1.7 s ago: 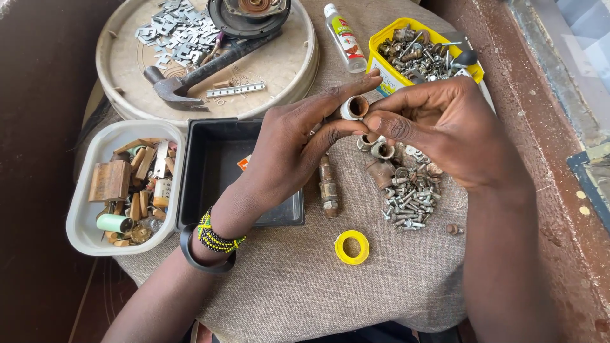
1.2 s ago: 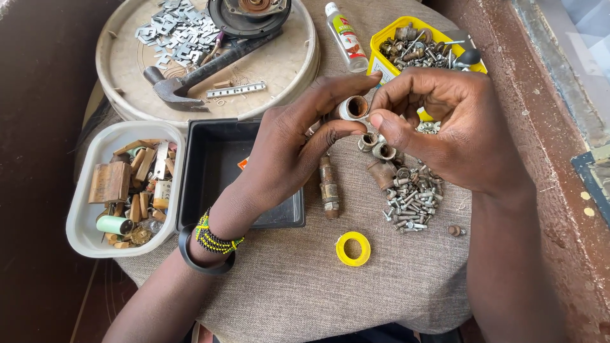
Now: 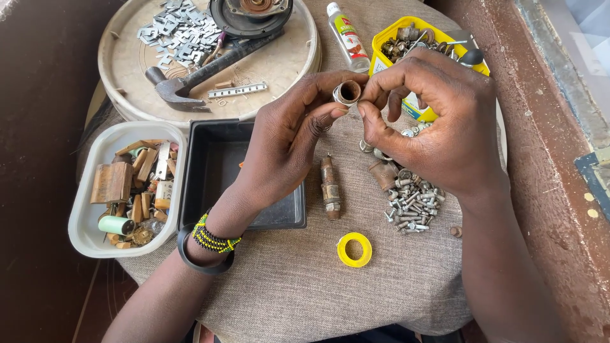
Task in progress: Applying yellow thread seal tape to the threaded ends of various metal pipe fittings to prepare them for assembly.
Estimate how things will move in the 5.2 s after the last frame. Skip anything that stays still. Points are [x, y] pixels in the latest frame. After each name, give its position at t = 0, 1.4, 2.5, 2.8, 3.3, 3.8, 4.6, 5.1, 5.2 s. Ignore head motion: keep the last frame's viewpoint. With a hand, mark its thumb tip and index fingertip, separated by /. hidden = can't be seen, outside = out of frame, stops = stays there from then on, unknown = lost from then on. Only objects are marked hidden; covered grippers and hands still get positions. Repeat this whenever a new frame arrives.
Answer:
rusty metal pipe with taped end: [345, 93] [351, 102] [389, 142] [390, 142] [390, 148] [370, 151] [396, 142] [380, 125] [379, 124]
left hand: [339, 105]/[358, 85] [342, 113]/[361, 95] [376, 147]/[382, 138] [370, 142]/[379, 144] [374, 134]/[383, 140] [385, 138]/[384, 133] [398, 167]/[409, 129] [345, 146]/[364, 125] [332, 148]/[354, 122]
right hand: [367, 101]/[375, 103] [378, 89]/[377, 94] [394, 149]/[402, 124] [399, 151]/[402, 130] [400, 158]/[401, 135] [400, 165]/[402, 140] [420, 143]/[422, 130] [439, 127]/[445, 107] [443, 125]/[449, 103]

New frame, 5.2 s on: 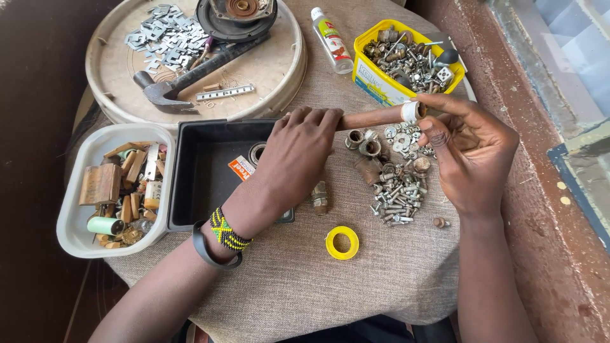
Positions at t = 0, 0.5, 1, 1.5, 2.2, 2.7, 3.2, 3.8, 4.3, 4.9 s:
rusty metal pipe with taped end: [360, 120] [378, 108] [390, 120] [377, 130] [387, 147] [385, 150] [380, 136] [367, 125] [367, 126] [380, 131]
yellow thread seal tape spool: [342, 243] [342, 243] [345, 219] [392, 157] [373, 163] [365, 162] [361, 144] [334, 114] stops
left hand: [318, 145]/[338, 119] [340, 134]/[334, 122] [346, 144]/[339, 121] [331, 152]/[332, 133] [349, 177]/[364, 143] [339, 164]/[352, 143] [330, 149]/[344, 127] [317, 123]/[325, 122] [315, 120]/[329, 119] [313, 117]/[330, 122]
right hand: [419, 118]/[424, 97] [450, 131]/[463, 105] [353, 222]/[348, 200] [413, 162]/[414, 151] [382, 174]/[397, 163] [383, 173]/[370, 163] [365, 174]/[360, 157] [343, 161]/[343, 155] [347, 154]/[346, 161] [350, 158]/[358, 152]

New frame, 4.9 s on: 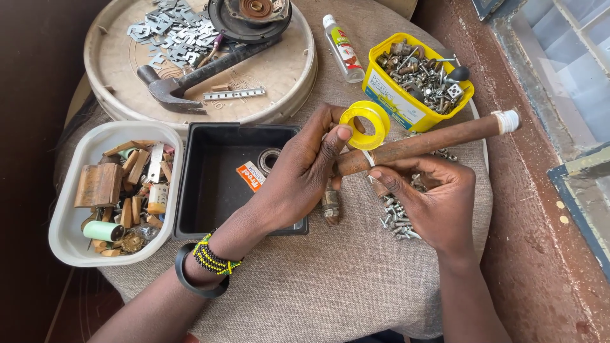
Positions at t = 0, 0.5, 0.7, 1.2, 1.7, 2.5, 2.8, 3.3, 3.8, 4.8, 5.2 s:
rusty metal pipe with taped end: [410, 148] [432, 170] [436, 178] [443, 197] [460, 183] [427, 98] [410, 89] [410, 89] [414, 102] [407, 97] [406, 86]
yellow thread seal tape spool: [364, 125] [376, 132] [384, 142] [391, 161] [405, 159] [400, 160] [402, 167] [413, 174] [411, 181] [424, 200] [381, 216]
left hand: [348, 130]/[359, 135] [359, 136]/[372, 147] [366, 142]/[378, 155] [378, 158]/[389, 187] [398, 197]/[389, 135] [370, 151]/[363, 141] [364, 142]/[354, 127] [369, 144]/[357, 125] [373, 158]/[369, 124] [375, 164]/[367, 125] [379, 157]/[377, 124]
right hand: [372, 172]/[380, 166] [383, 184]/[399, 158] [392, 181]/[410, 159] [402, 189]/[399, 162] [413, 186]/[407, 167] [380, 177]/[399, 159] [390, 187]/[406, 164] [397, 187]/[418, 178] [389, 187]/[387, 161] [384, 182]/[390, 195] [349, 223]/[352, 216]

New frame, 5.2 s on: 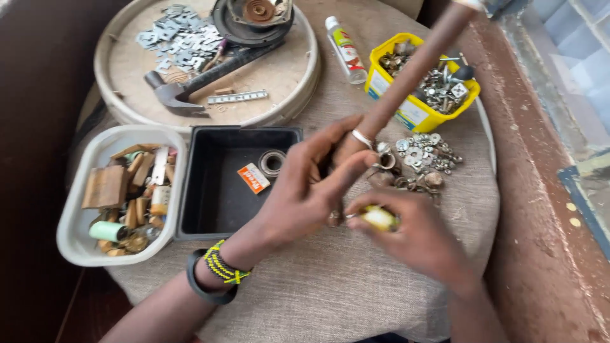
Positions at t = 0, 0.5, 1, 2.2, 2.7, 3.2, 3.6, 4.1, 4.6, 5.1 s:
rusty metal pipe with taped end: [400, 88] [403, 87] [406, 92] [408, 90] [412, 91] [417, 104] [362, 164] [390, 159] [370, 170] [410, 169]
left hand: [372, 159]/[373, 126] [360, 147]/[385, 129] [364, 152]/[383, 121] [366, 152]/[380, 120] [368, 155]/[376, 139] [373, 167]/[377, 128] [379, 176]/[374, 112] [383, 184]/[373, 117] [381, 181]/[376, 112] [389, 190]/[386, 127]
right hand: [348, 225]/[352, 218] [372, 190]/[382, 175] [375, 159]/[383, 143] [392, 156]/[402, 152] [387, 159]/[385, 161] [382, 148]/[379, 132] [376, 148]/[369, 141] [395, 128]/[382, 122] [383, 183]/[377, 158] [399, 184]/[401, 142]

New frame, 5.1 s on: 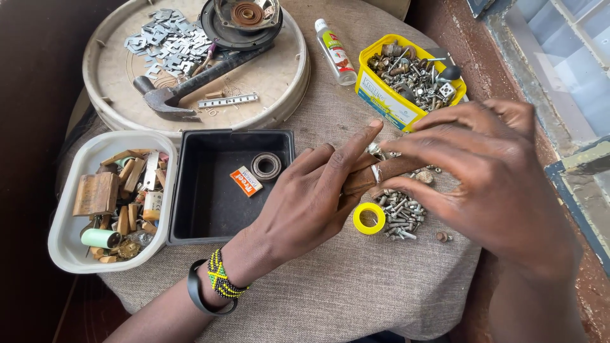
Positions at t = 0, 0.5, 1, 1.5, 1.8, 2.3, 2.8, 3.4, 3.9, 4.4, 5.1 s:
rusty metal pipe with taped end: [396, 168] [399, 176] [399, 175] [390, 182] [398, 178] [396, 178] [423, 163] [442, 142] [436, 132] [412, 128] [385, 103]
yellow thread seal tape spool: [369, 218] [369, 218] [369, 218] [369, 218] [369, 218] [369, 218] [369, 218] [369, 218] [369, 218] [369, 218] [387, 187]
left hand: [376, 189]/[371, 127] [389, 198]/[373, 156] [381, 193]/[371, 166] [371, 171]/[364, 184] [374, 179]/[365, 172] [371, 192]/[370, 170] [360, 183]/[366, 149] [359, 181]/[351, 138] [366, 173]/[344, 132] [355, 169]/[349, 186] [330, 138]/[332, 170]
right hand: [386, 183]/[386, 142] [417, 165]/[413, 167] [423, 142]/[409, 164] [419, 154]/[402, 175] [425, 142]/[408, 165] [415, 147]/[402, 160] [493, 171]/[506, 126] [537, 138]/[526, 113] [522, 127]/[508, 108] [459, 131]/[448, 92] [406, 202]/[383, 160]

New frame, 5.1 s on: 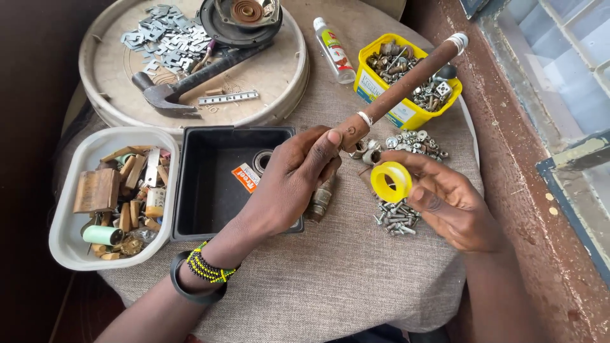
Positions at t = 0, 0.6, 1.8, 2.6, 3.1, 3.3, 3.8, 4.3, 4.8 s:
rusty metal pipe with taped end: [393, 97] [394, 128] [404, 148] [397, 164] [396, 157] [398, 159] [403, 167] [405, 176] [410, 170]
yellow thread seal tape spool: [391, 181] [401, 177] [400, 169] [393, 190] [375, 206] [378, 203] [375, 205] [378, 216] [387, 222]
left hand: [339, 132]/[339, 164] [357, 155]/[346, 178] [374, 188]/[370, 167] [368, 172]/[363, 172] [358, 160]/[354, 164] [358, 161]/[354, 165] [356, 159]/[355, 161] [362, 165]/[359, 168] [371, 169]/[385, 184]
right hand: [410, 195]/[386, 155] [415, 190]/[407, 151] [406, 185]/[416, 162] [405, 202]/[407, 178] [397, 207]/[384, 188] [399, 206]/[386, 182] [394, 208]/[372, 182] [398, 223]/[369, 188] [400, 229]/[368, 186]

